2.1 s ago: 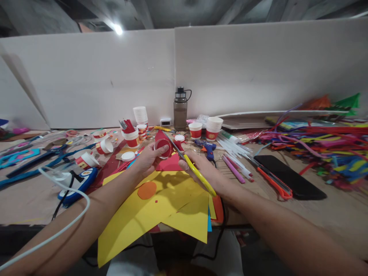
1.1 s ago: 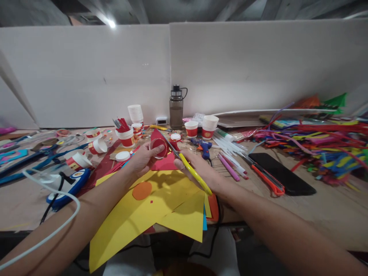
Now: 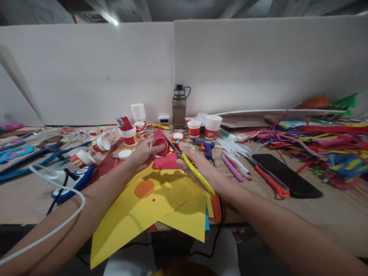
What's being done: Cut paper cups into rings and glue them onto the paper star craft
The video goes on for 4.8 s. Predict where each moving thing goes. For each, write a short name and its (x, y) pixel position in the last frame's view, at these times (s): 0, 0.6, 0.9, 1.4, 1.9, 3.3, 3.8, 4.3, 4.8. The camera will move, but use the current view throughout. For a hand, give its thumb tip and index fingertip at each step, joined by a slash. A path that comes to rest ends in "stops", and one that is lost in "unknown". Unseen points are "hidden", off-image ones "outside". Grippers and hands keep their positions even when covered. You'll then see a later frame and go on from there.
left hand: (167, 147)/(166, 146) (165, 148)/(164, 147) (165, 148)/(161, 149) (164, 141)/(163, 141) (162, 139)/(160, 139) (165, 140)/(164, 139) (163, 139)/(163, 138) (166, 141)/(166, 141) (167, 142)/(167, 140)

